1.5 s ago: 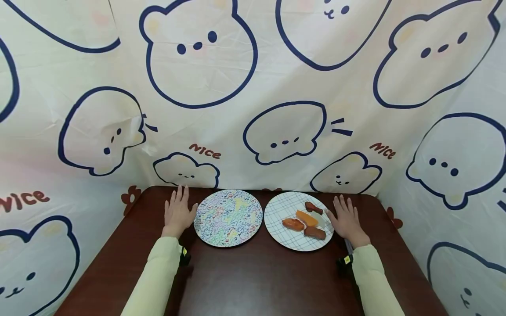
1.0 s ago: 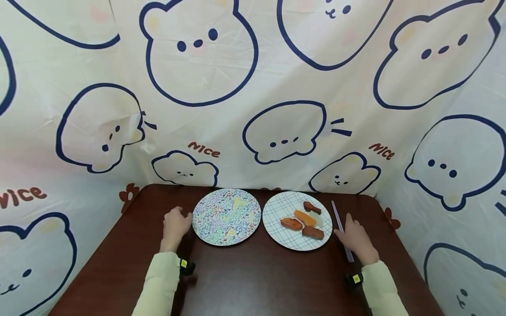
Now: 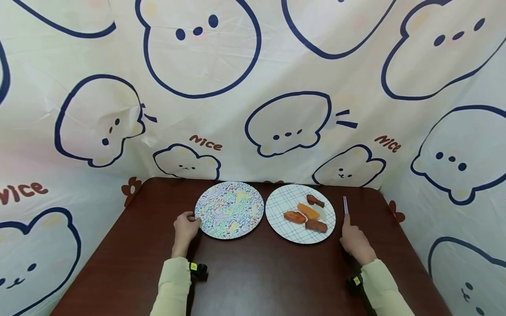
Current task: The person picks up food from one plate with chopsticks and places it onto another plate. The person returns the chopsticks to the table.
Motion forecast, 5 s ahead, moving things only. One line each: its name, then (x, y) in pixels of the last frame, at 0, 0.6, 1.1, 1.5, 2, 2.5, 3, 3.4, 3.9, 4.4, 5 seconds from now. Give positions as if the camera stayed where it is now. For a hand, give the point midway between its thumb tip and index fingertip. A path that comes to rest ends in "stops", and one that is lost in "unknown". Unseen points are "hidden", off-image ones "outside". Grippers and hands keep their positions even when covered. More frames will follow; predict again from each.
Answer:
pair of lavender chopsticks: (348, 225) (353, 213) (351, 207) (347, 215) (346, 212) (341, 217) (329, 225) (330, 226) (332, 228) (326, 233) (321, 230)
right hand: (340, 225) (339, 218) (334, 212) (331, 213) (334, 201) (329, 215) (320, 226) (319, 227) (320, 228) (316, 234) (304, 227)

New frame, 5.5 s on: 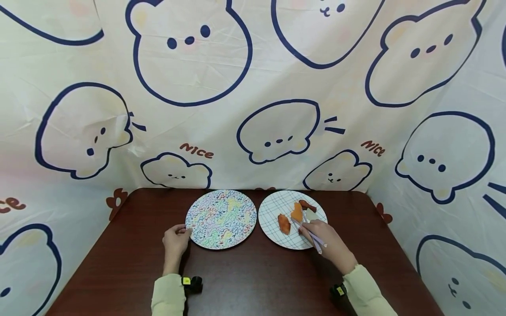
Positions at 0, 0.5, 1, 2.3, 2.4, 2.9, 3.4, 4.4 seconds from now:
pair of lavender chopsticks: (311, 233) (312, 233) (312, 231) (310, 231) (310, 231) (321, 225) (325, 228) (310, 240)
right hand: (296, 231) (300, 233) (300, 233) (297, 226) (296, 223) (305, 222) (310, 223) (295, 232)

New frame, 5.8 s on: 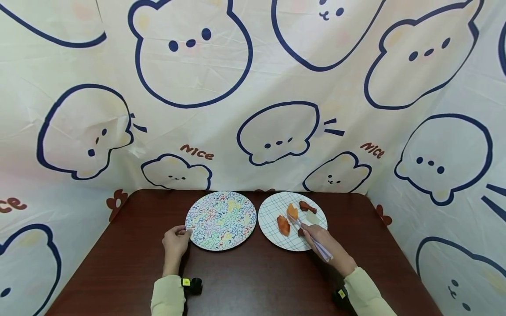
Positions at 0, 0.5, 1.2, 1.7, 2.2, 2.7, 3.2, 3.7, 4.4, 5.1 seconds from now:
pair of lavender chopsticks: (310, 238) (311, 235) (310, 234) (310, 234) (307, 232) (303, 233) (297, 233) (293, 232) (282, 232) (269, 237)
yellow-orange chicken wing: (293, 212) (291, 212) (291, 211) (289, 209) (286, 205) (281, 205) (275, 204) (269, 203) (257, 206) (244, 214)
right hand: (297, 229) (297, 228) (297, 227) (296, 226) (294, 226) (290, 225) (284, 225) (279, 224) (267, 225) (253, 230)

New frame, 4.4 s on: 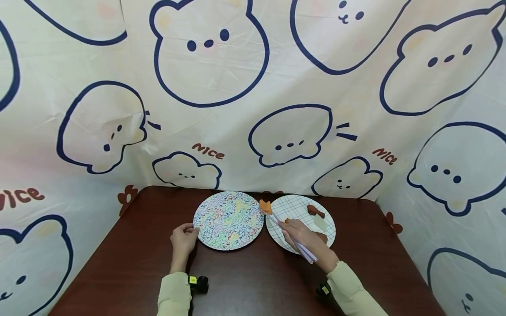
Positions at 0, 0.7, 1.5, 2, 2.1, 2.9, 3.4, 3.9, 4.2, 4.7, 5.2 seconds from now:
pair of lavender chopsticks: (291, 235) (277, 239) (276, 235) (281, 236) (283, 235) (299, 232) (314, 237) (323, 241) (324, 240) (317, 242) (312, 244)
yellow-orange chicken wing: (266, 207) (252, 214) stops
right hand: (275, 227) (261, 231) (262, 235) (267, 236) (269, 236) (286, 233) (300, 237) (309, 239) (310, 239) (302, 238) (298, 241)

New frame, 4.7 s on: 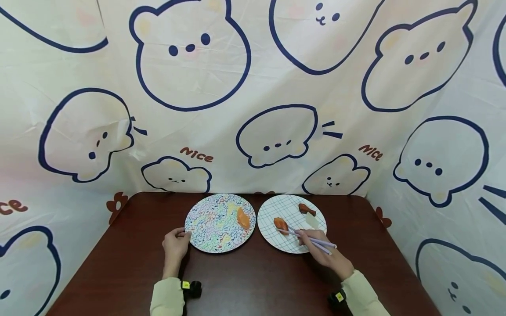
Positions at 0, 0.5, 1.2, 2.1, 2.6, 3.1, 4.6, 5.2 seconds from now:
pair of lavender chopsticks: (308, 240) (303, 242) (302, 240) (301, 241) (300, 242) (300, 240) (294, 238) (284, 238)
reddish-brown chicken wing: (281, 226) (281, 223) (281, 222) (281, 223) (281, 222) (280, 220) (270, 215) (260, 216)
right hand: (293, 237) (289, 240) (287, 235) (286, 236) (287, 236) (286, 235) (283, 228) (268, 231)

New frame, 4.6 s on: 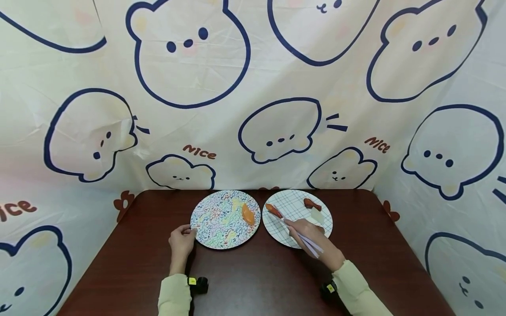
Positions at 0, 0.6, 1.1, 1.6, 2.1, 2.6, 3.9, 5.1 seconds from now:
pair of lavender chopsticks: (299, 234) (289, 234) (280, 233) (272, 233) (262, 232) (261, 232) (275, 231) (321, 236)
yellow-orange chicken wing: (248, 214) (248, 214) (248, 214) (242, 217) (232, 218) stops
reddish-brown chicken wing: (274, 212) (264, 212) (258, 216) (253, 217) (243, 218) stops
right hand: (287, 224) (272, 227) (265, 229) (259, 232) (248, 229) (246, 227) (259, 231) (304, 233)

